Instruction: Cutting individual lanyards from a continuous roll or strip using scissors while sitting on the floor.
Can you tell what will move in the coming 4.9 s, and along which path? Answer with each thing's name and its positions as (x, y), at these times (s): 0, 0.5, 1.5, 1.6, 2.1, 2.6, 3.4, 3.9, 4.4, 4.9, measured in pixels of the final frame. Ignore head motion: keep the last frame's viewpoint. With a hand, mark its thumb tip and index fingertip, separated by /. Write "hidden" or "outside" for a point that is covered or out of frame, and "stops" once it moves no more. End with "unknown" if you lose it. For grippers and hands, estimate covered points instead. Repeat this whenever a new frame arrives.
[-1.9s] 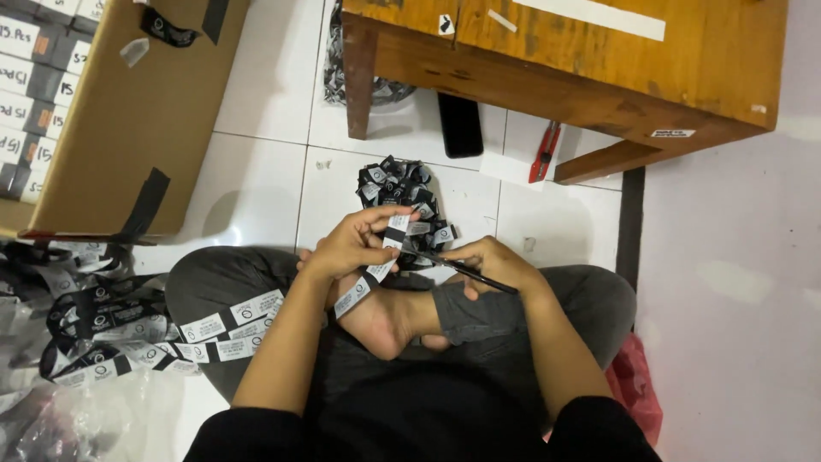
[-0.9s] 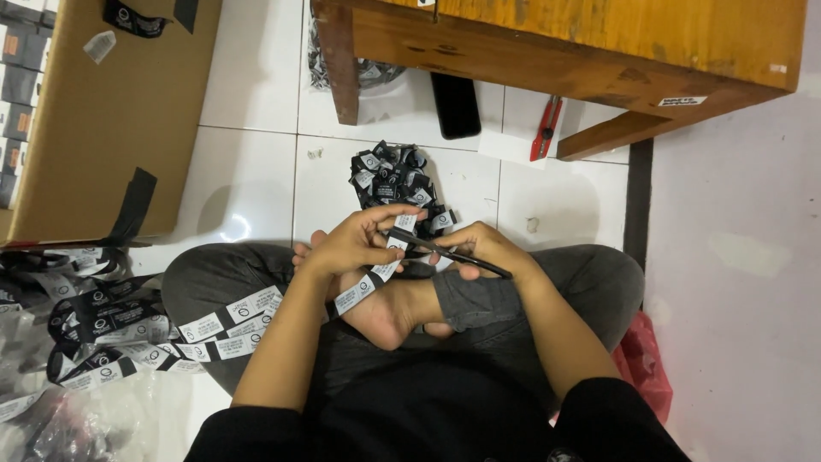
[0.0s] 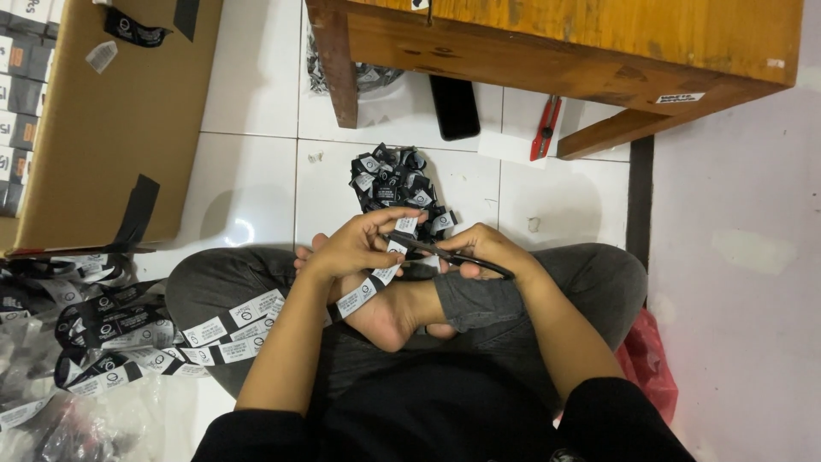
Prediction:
black scissors: (449, 255) (461, 228) (463, 209) (464, 210) (456, 264) (433, 262) (432, 262) (430, 260) (438, 222) (474, 202)
long black strip with white labels: (368, 285) (366, 282) (377, 287) (374, 282) (339, 270) (348, 282) (350, 284) (348, 283) (374, 274) (381, 250)
left hand: (396, 259)/(418, 212) (399, 254)/(392, 173) (409, 280)/(431, 249) (404, 273)/(424, 242) (378, 245)/(385, 197) (388, 259)/(404, 216) (392, 262)/(407, 217) (388, 261)/(404, 214) (424, 261)/(425, 192) (405, 250)/(406, 193)
right hand: (471, 271)/(427, 246) (489, 245)/(440, 220) (438, 217)/(447, 208) (436, 226)/(447, 207) (433, 298)/(426, 261) (428, 296)/(416, 273) (425, 286)/(428, 280) (414, 282)/(432, 278) (414, 234)/(422, 226) (449, 204)/(461, 200)

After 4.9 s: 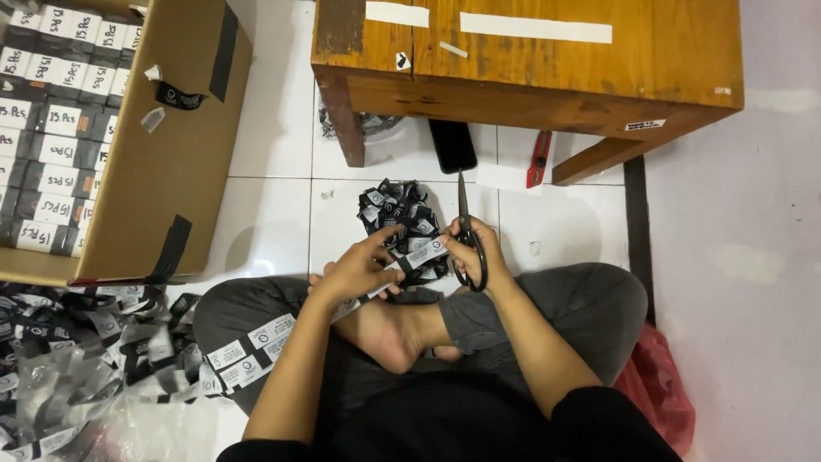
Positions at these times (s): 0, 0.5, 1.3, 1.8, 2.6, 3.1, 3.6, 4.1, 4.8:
black scissors: (467, 235) (467, 237) (451, 281) (433, 280) (431, 279) (434, 262) (426, 257) (457, 246) (464, 246)
long black strip with white labels: (382, 282) (395, 285) (357, 293) (358, 300) (359, 300) (363, 304) (372, 308) (389, 279) (367, 302)
left hand: (404, 281)/(404, 230) (416, 265)/(428, 242) (387, 266)/(390, 227) (396, 278)/(403, 233) (399, 276)/(406, 233) (402, 279)/(384, 205) (411, 288)/(396, 203) (417, 276)/(404, 202) (400, 276)/(405, 243)
right hand: (444, 238)/(455, 234) (444, 242)/(455, 237) (436, 308)/(426, 275) (436, 298)/(415, 288) (429, 294)/(420, 293) (442, 280)/(420, 264) (409, 275)/(414, 262) (432, 248)/(439, 239) (449, 277)/(440, 242)

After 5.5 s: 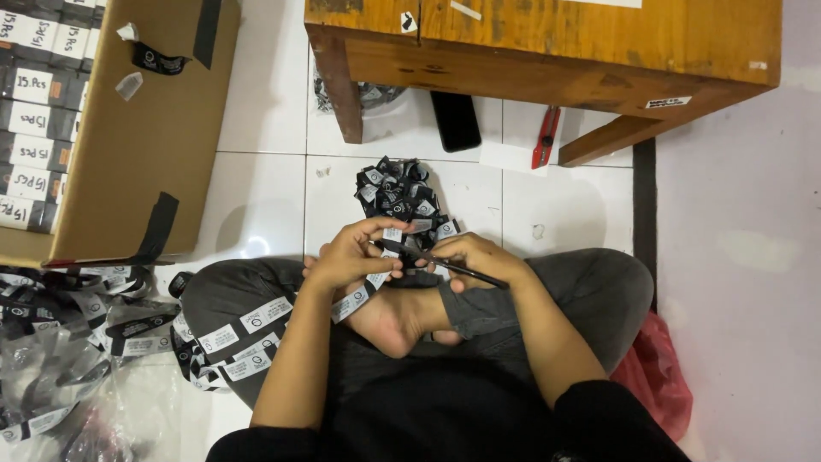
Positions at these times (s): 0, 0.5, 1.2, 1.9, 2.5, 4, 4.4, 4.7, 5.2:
black scissors: (449, 264) (443, 265) (443, 264) (429, 246) (463, 222) (436, 263) (444, 237) (431, 238) (432, 237)
left hand: (396, 265)/(404, 224) (400, 268)/(410, 231) (401, 268)/(407, 218) (404, 269)/(396, 187) (410, 282)/(431, 243) (400, 265)/(414, 220) (400, 270)/(395, 185) (414, 268)/(400, 172) (420, 270)/(402, 179)
right hand: (454, 293)/(424, 273) (451, 295)/(431, 280) (443, 289)/(433, 274) (404, 261)/(411, 251) (440, 229)/(448, 222) (423, 290)/(430, 278) (435, 264)/(427, 250) (412, 258)/(416, 247) (414, 253)/(418, 248)

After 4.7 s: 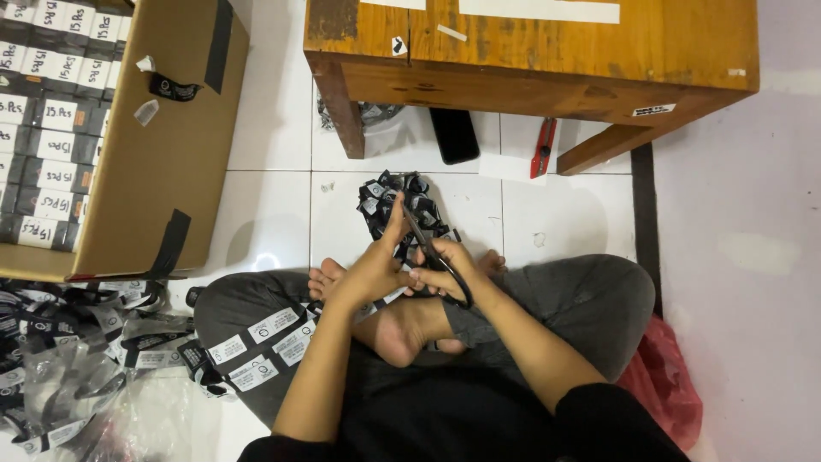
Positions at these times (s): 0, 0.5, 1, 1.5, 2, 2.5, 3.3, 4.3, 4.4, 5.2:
black scissors: (431, 253) (432, 252) (468, 231) (461, 269) (438, 275) (436, 274) (429, 259) (474, 248) (475, 263) (444, 279)
long black strip with white labels: (378, 304) (379, 301) (378, 314) (348, 292) (363, 302) (367, 302) (374, 307) (353, 297) (349, 294) (367, 301)
left hand: (414, 282)/(397, 190) (420, 284)/(400, 197) (417, 296)/(439, 253) (375, 258)/(378, 214) (400, 276)/(411, 238) (401, 278)/(413, 233) (408, 283)/(391, 198) (391, 273)/(404, 226) (385, 269)/(394, 218) (406, 278)/(418, 231)
right hand: (412, 272)/(417, 261) (414, 267)/(419, 263) (448, 238)/(454, 231) (433, 297)/(438, 268) (423, 306)/(448, 292) (425, 307)/(432, 292) (408, 277)/(413, 268) (455, 288)/(456, 249) (449, 294)/(444, 262) (422, 303)/(440, 293)

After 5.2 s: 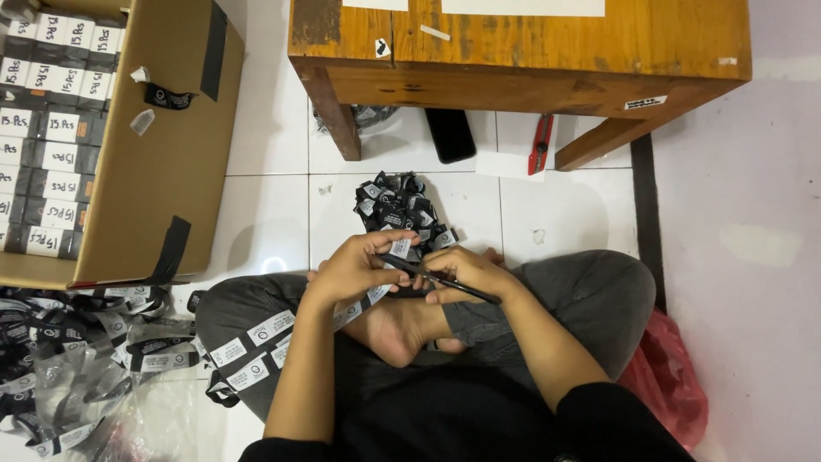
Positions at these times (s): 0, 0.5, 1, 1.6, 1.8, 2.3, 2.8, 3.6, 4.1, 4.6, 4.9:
black scissors: (440, 278) (438, 258) (433, 258) (466, 235) (472, 230) (463, 273) (444, 276) (443, 255) (437, 254) (471, 228) (471, 235)
long black strip with white labels: (364, 302) (363, 304) (376, 306) (386, 299) (378, 309) (352, 294) (365, 297) (364, 305) (376, 303) (390, 280) (373, 311)
left hand: (403, 278)/(414, 231) (400, 294)/(390, 205) (415, 284)/(394, 190) (417, 289)/(424, 220) (419, 295)/(438, 262) (392, 265)/(396, 218) (410, 272)/(415, 222) (406, 285)/(365, 197) (419, 287)/(382, 196) (409, 280)/(410, 216) (407, 290)/(426, 254)
right hand: (418, 303)/(436, 292) (431, 291)/(422, 270) (408, 270)/(414, 264) (441, 244)/(450, 237) (447, 235)/(455, 229) (434, 301)/(436, 275) (425, 305)/(444, 293) (427, 279)/(425, 264) (414, 270)/(419, 258) (447, 234)/(455, 226) (445, 255)/(451, 235)

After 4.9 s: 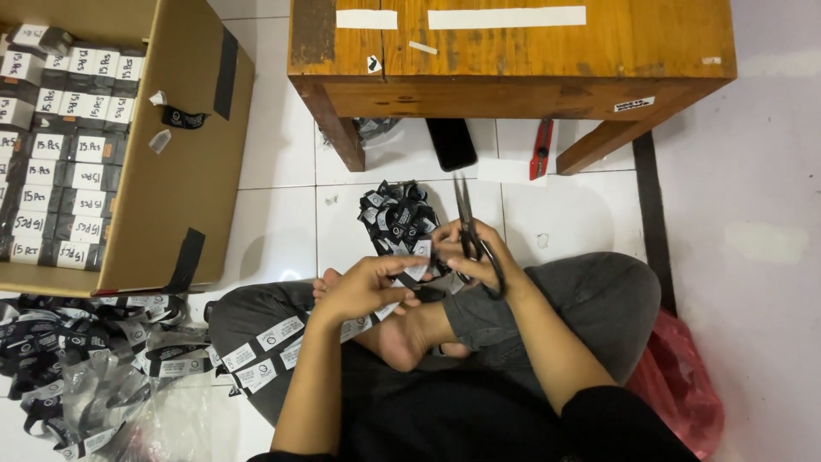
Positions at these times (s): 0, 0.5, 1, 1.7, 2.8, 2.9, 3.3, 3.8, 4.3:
black scissors: (471, 240) (459, 282) (442, 281) (450, 267) (462, 251) (469, 243) (475, 243) (462, 283) (449, 279)
long black strip with white labels: (376, 316) (361, 305) (375, 305) (368, 310) (395, 287) (399, 286) (379, 319) (368, 301) (377, 303)
left hand: (409, 296)/(427, 260) (393, 278)/(393, 219) (405, 280)/(407, 226) (402, 296)/(385, 227) (415, 284)/(417, 235) (415, 288)/(419, 240) (417, 295)/(434, 269) (400, 277)/(401, 234) (410, 279)/(410, 231)
right hand: (445, 261)/(452, 240) (431, 313)/(453, 295) (423, 307)/(437, 296) (445, 301)/(442, 286) (432, 261)/(444, 249) (442, 252)/(453, 240) (458, 263)/(456, 240) (440, 316)/(435, 290) (430, 304)/(441, 298)

